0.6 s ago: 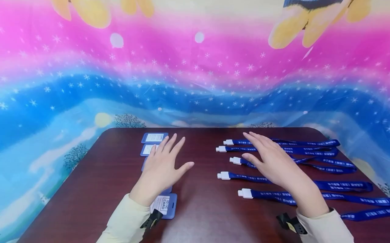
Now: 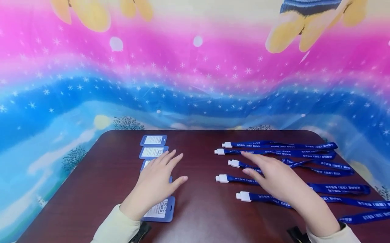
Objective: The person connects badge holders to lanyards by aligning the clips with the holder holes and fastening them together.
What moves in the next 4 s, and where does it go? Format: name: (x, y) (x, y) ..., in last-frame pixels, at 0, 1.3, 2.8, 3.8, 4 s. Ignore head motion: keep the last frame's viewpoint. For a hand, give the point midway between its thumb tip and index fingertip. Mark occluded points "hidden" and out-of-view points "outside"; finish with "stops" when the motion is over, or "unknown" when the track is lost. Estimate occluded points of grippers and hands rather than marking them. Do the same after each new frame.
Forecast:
blue badge holder: (157, 209) (158, 207) (173, 206) stops
blue lanyard with white clip: (326, 200) (323, 201) (301, 200) (278, 198) (277, 198)
left hand: (186, 167) (161, 209) (175, 209) stops
right hand: (244, 162) (248, 199) (224, 197) (201, 204) (201, 204)

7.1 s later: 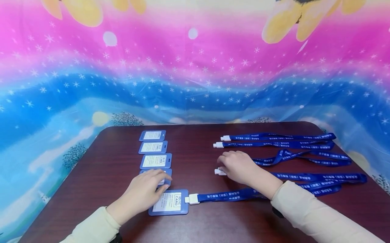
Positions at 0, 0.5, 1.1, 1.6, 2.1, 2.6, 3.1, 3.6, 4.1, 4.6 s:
blue badge holder: (154, 178) (155, 178) (156, 178) (165, 178) (170, 178) stops
blue lanyard with white clip: (294, 177) (293, 177) (293, 177) (293, 177) (294, 177) (292, 177) (280, 176) (264, 175) (260, 176) (259, 176)
left hand: (171, 186) (166, 179) (165, 177) (174, 178) (179, 178) stops
right hand: (221, 168) (224, 172) (223, 172) (223, 173) (224, 173) (222, 173) (211, 172) (197, 173) (193, 175) (191, 175)

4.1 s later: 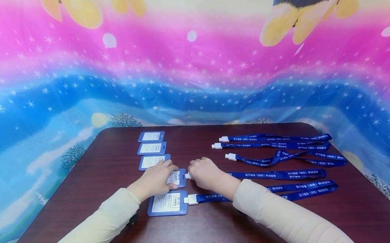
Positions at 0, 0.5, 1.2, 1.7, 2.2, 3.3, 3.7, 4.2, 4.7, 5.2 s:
left hand: (179, 180) (180, 180) (179, 179) (179, 180) (179, 180) (172, 174) (171, 174) (172, 174) (168, 163) (169, 160)
right hand: (192, 176) (190, 176) (190, 175) (190, 175) (190, 175) (204, 172) (221, 162) (232, 158) stops

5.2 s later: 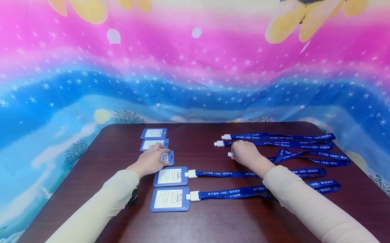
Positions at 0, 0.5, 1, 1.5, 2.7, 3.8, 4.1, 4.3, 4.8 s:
blue badge holder: (160, 159) (171, 158) stops
blue lanyard with white clip: (289, 155) (289, 155) (289, 155) (287, 155) (259, 153) (249, 152) stops
left hand: (171, 158) (184, 157) stops
right hand: (234, 156) (234, 155) (234, 155) (233, 156) (203, 157) (192, 155) stops

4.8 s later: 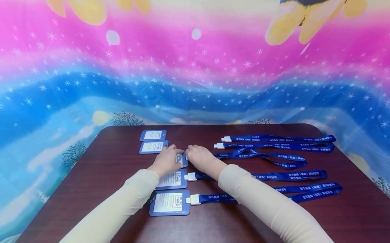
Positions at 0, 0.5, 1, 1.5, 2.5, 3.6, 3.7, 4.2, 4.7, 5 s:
blue badge holder: (154, 147) (154, 147) (154, 147) (154, 147) (154, 147) (154, 147) (155, 147) (166, 147) (174, 147) (175, 147)
blue lanyard with white clip: (249, 153) (249, 153) (252, 154) (253, 151) (258, 152) stops
left hand: (185, 159) (185, 159) (185, 160) (183, 160) (172, 158) (162, 145) (163, 145) (173, 146) (181, 146) (183, 146)
right hand: (191, 157) (190, 157) (190, 158) (195, 155) (221, 147) stops

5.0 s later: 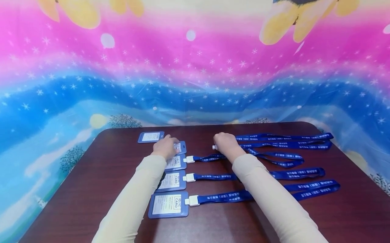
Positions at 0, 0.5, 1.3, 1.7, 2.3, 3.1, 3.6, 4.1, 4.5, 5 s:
blue lanyard with white clip: (274, 144) (271, 145) (248, 145) (245, 145) (244, 145) (243, 144) (243, 145) (244, 145) (254, 145) (254, 145)
left hand: (181, 147) (181, 147) (181, 147) (181, 147) (181, 147) (181, 146) (181, 147) (174, 146) (163, 143) (154, 138)
right hand: (218, 147) (214, 146) (193, 146) (189, 144) (188, 145) (188, 145) (188, 146) (197, 145) (216, 142) (227, 141)

